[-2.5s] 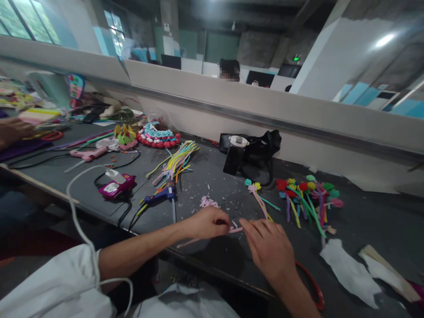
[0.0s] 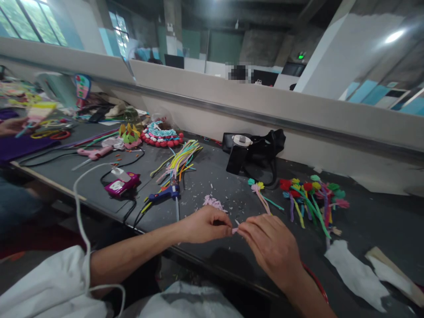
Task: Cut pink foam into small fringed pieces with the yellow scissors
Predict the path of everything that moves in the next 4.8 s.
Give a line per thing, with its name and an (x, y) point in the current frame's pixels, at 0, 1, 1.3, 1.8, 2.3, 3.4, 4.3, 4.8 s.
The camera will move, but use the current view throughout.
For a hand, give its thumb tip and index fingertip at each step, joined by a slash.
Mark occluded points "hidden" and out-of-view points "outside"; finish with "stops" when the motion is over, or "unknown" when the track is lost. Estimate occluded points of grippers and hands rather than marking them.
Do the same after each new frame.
pink pipe cleaner: (235, 231) (239, 222) (241, 227) (241, 222) (240, 224) (242, 225) (240, 228) (243, 230)
left hand: (233, 233)/(232, 239) (236, 219)/(238, 222) (235, 232)/(236, 236) (241, 224)/(241, 227) (238, 223)/(239, 224) (239, 227)/(243, 230) (235, 227)/(236, 231) (237, 233)/(244, 237)

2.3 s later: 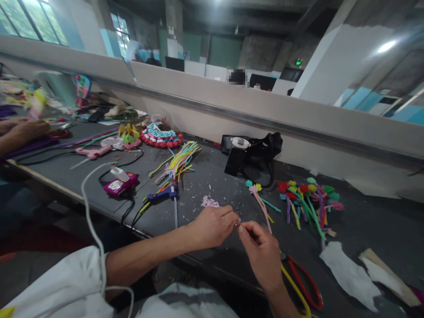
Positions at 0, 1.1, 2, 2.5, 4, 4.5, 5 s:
left hand: (236, 223)/(237, 224) (237, 227)/(241, 230) (233, 227)/(234, 231) (235, 232)/(242, 236) (232, 228)/(241, 232) (233, 222)/(234, 227) (232, 222)/(232, 227)

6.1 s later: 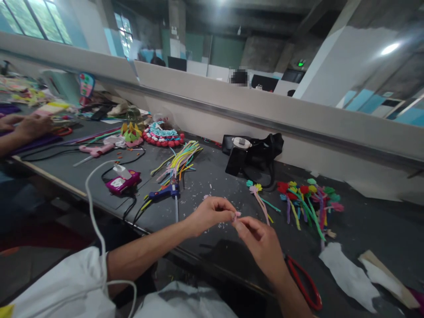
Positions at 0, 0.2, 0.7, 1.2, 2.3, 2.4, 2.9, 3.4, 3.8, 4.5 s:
left hand: (239, 216)/(238, 216) (235, 212)/(233, 213) (239, 221)/(235, 220) (238, 219)/(236, 224) (241, 228)/(237, 232) (240, 227)/(236, 232) (240, 225)/(236, 230) (232, 215)/(232, 221) (228, 223)/(229, 230) (231, 219)/(233, 217)
right hand: (239, 223)/(235, 227) (254, 218)/(247, 216) (240, 219)/(237, 220) (242, 218)/(239, 218) (244, 213)/(243, 216) (242, 213)/(241, 217) (242, 212)/(241, 215) (236, 222)/(233, 225) (239, 221)/(236, 226) (235, 214)/(236, 220)

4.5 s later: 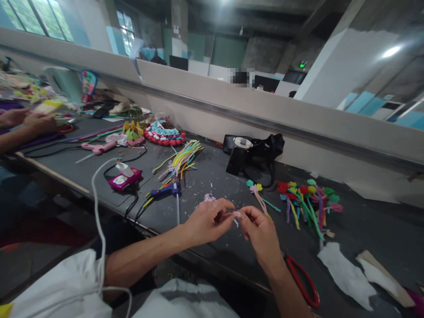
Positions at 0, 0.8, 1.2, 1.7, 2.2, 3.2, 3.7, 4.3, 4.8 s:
pink pipe cleaner: (236, 215) (234, 221) (230, 230) (236, 220) (232, 225) (238, 225) (235, 218) (241, 217) (235, 226)
left hand: (233, 217)/(235, 215) (230, 223)/(234, 229) (232, 229)/(230, 228) (232, 220)/(233, 225) (231, 229)/(229, 232) (233, 226)/(234, 228) (235, 218)/(231, 223) (233, 224)/(239, 219) (232, 229)/(233, 230)
right hand: (237, 212)/(237, 219) (237, 220)/(237, 229) (238, 226)/(234, 234) (239, 217)/(238, 229) (234, 226)/(234, 235) (238, 222)/(239, 233) (238, 223)/(236, 229) (240, 220)/(241, 230) (239, 227)/(238, 235)

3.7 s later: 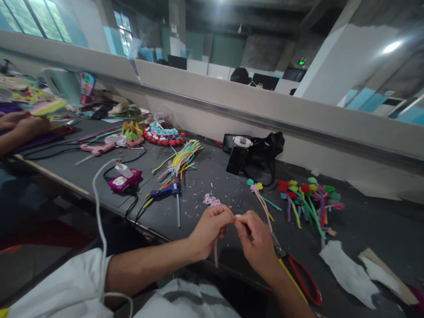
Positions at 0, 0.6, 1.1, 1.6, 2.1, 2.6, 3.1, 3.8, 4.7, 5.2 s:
pink pipe cleaner: (235, 218) (241, 216) (235, 226) (237, 223) (237, 224) (238, 217) (242, 219) (232, 228) (194, 261) (232, 234)
left hand: (235, 218)/(231, 223) (232, 224)/(239, 219) (232, 229)/(233, 230) (235, 228)/(239, 226) (234, 228)/(232, 227) (237, 216)/(235, 222) (233, 225)/(242, 220) (237, 234)/(235, 234) (225, 244)/(221, 249) (162, 189)/(164, 187)
right hand: (238, 222)/(236, 229) (240, 220)/(241, 230) (239, 227)/(238, 235) (242, 221)/(242, 232) (238, 223)/(239, 234) (242, 221)/(239, 227) (243, 223)/(244, 234) (241, 229)/(240, 238) (230, 246)/(228, 254) (251, 253)/(247, 260)

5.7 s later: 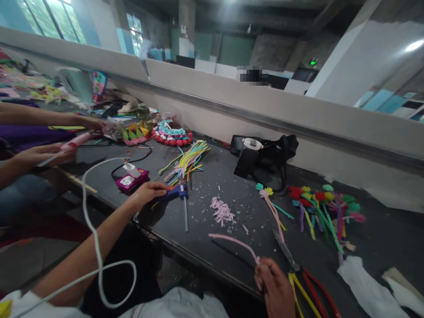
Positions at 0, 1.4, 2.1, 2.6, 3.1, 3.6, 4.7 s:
pink pipe cleaner: (241, 244) (239, 244) (245, 228) (248, 234) (247, 253) (245, 244) (205, 274)
blue hot glue gun: (177, 192) (188, 200) stops
left hand: (170, 191)/(170, 190) (174, 202)/(179, 201) (219, 230)/(229, 222) (241, 247)/(249, 245) (247, 257)/(246, 259) (248, 252)/(248, 249) (249, 258)/(242, 256)
right hand: (262, 265)/(257, 270) (259, 263)/(255, 272) (259, 243)/(254, 249) (253, 244)/(253, 261) (251, 255)/(250, 264) (256, 250)/(255, 257) (248, 258)/(248, 269)

